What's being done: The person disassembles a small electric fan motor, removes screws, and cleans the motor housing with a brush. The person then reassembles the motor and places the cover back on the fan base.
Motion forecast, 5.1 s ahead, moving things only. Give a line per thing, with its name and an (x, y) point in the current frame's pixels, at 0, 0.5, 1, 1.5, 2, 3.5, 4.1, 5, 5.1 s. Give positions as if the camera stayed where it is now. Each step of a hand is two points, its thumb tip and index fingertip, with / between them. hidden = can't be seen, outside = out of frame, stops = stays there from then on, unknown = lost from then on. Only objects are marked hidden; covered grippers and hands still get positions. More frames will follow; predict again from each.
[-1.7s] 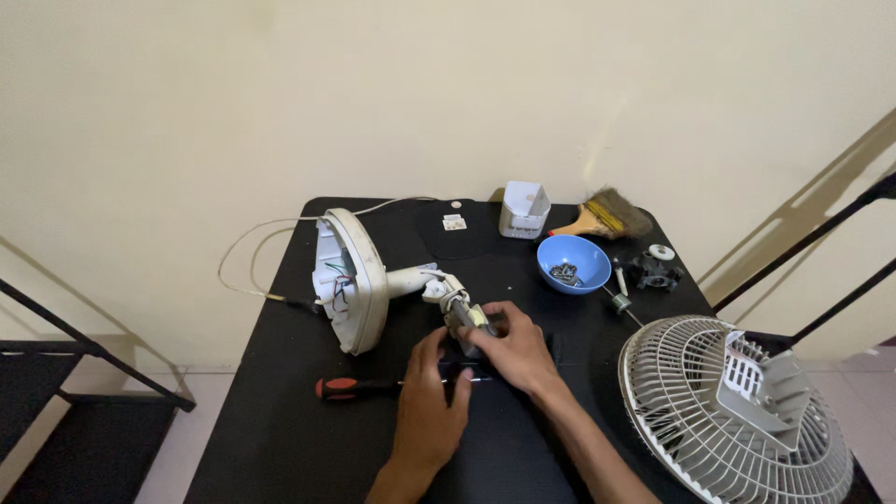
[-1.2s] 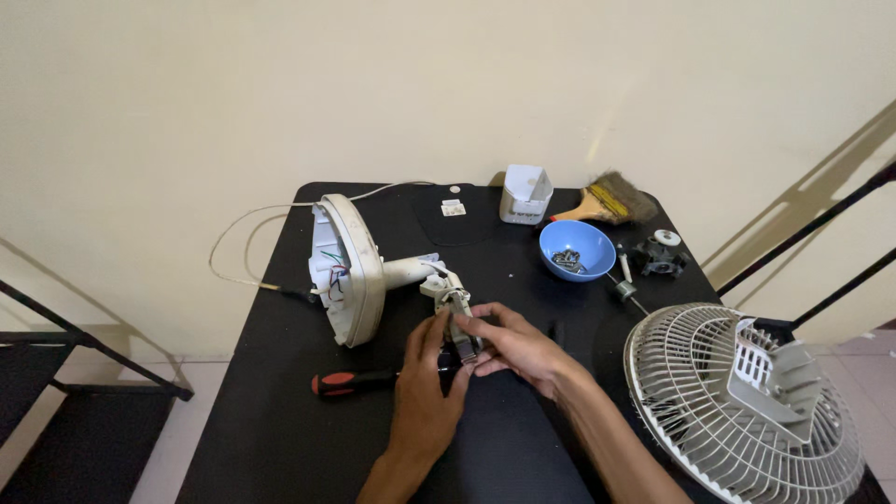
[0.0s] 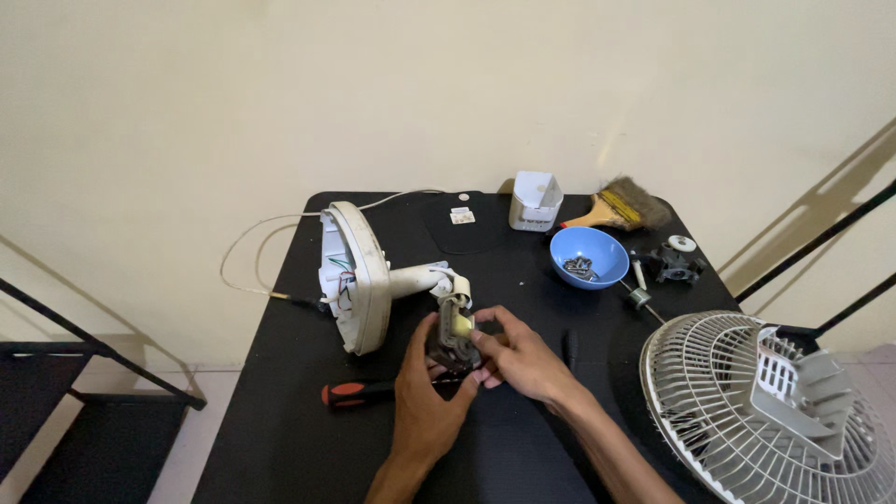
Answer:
white fan base with neck and cord: (358, 277) (358, 277) (358, 277) (358, 277) (358, 277) (406, 257) (429, 248) (412, 264) (414, 262)
grey metal fan motor stator: (456, 336) (469, 325) (493, 309) (491, 302) (492, 302) hidden hidden hidden hidden
left hand: (475, 376)/(430, 313) (470, 388)/(443, 307) (494, 410)/(472, 327) (473, 377)/(451, 325) (442, 360)/(436, 340) (309, 322)/(281, 285) (361, 328)/(334, 311) (340, 318)/(338, 311) (341, 316)/(339, 312)
right hand: (474, 334)/(472, 324) (463, 334)/(479, 320) (490, 332)/(524, 302) (498, 322)/(516, 305) (491, 318)/(518, 296) (463, 261)/(449, 253) (490, 257)/(464, 252) (480, 271)/(461, 253) (482, 273)/(463, 255)

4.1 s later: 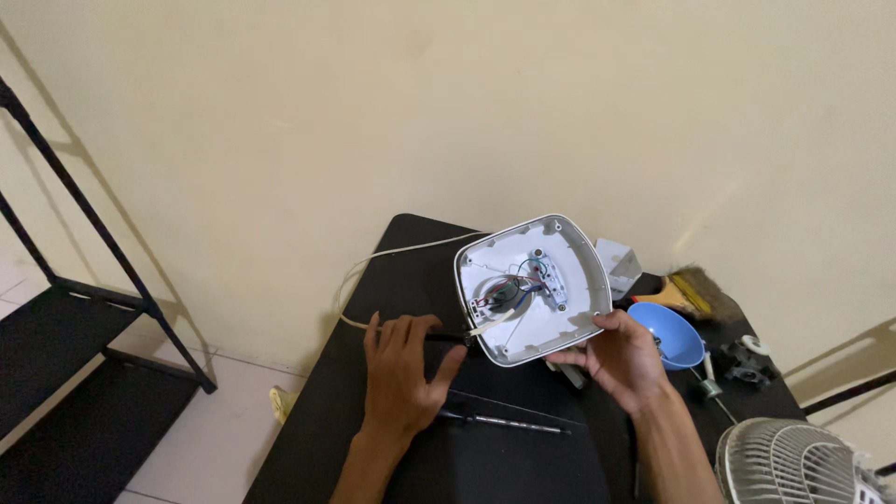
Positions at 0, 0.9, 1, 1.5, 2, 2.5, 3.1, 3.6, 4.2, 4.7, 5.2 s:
white fan base with neck and cord: (532, 290) (520, 300) (522, 299) (521, 306) (509, 315) (509, 331) (519, 337) (515, 343) (499, 336) stops
left hand: (461, 348)/(436, 326) (447, 334)/(444, 327) (449, 333)/(445, 328) (447, 331)/(439, 307) (452, 332)/(444, 307) (452, 336)/(437, 310) (458, 340)/(448, 313) (457, 346)/(444, 312) (447, 335)/(430, 304) (454, 338)/(427, 300) (451, 344)/(417, 296)
right hand: (596, 313)/(561, 302) (583, 324)/(558, 302) (584, 326)/(559, 304) (585, 345)/(556, 311) (568, 337)/(550, 310) (541, 342)/(560, 315) (541, 339)/(575, 261) (573, 356)/(573, 278) (553, 354)/(566, 280) (624, 304)/(608, 287) (570, 305)/(572, 293)

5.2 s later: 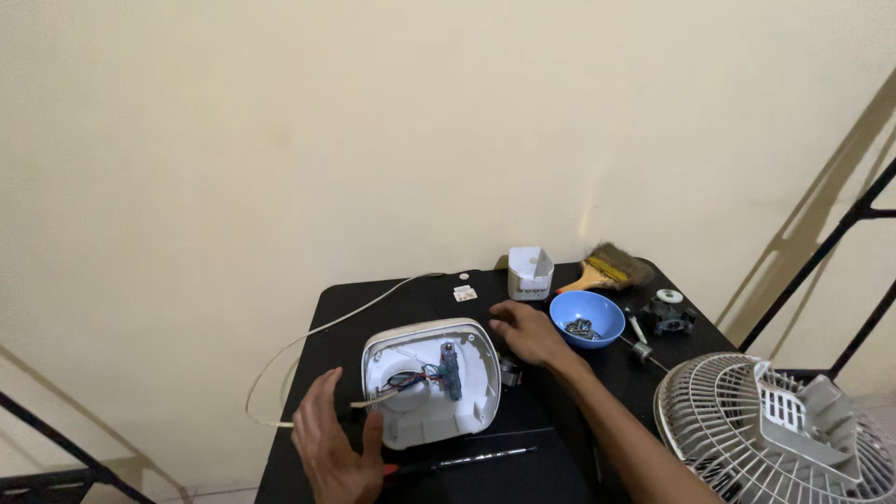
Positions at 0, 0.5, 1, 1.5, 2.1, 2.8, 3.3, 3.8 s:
black base cover plate with stickers: (462, 297) (462, 297) (460, 301) (439, 279) (422, 283) (419, 336) (429, 377) (437, 376)
left hand: (378, 405)/(334, 371) (342, 316)/(356, 310) (363, 306)/(385, 320) (360, 302)/(377, 317) (339, 281)/(352, 273) (369, 338)/(375, 338) (369, 407)/(362, 386) (380, 413)/(354, 376)
right hand: (493, 321)/(495, 308) (457, 313)/(484, 282) (453, 329)/(492, 277) (456, 291)/(481, 268) (459, 246)/(458, 238) (490, 351)/(489, 329) (485, 368)/(489, 352) (490, 371)/(492, 353)

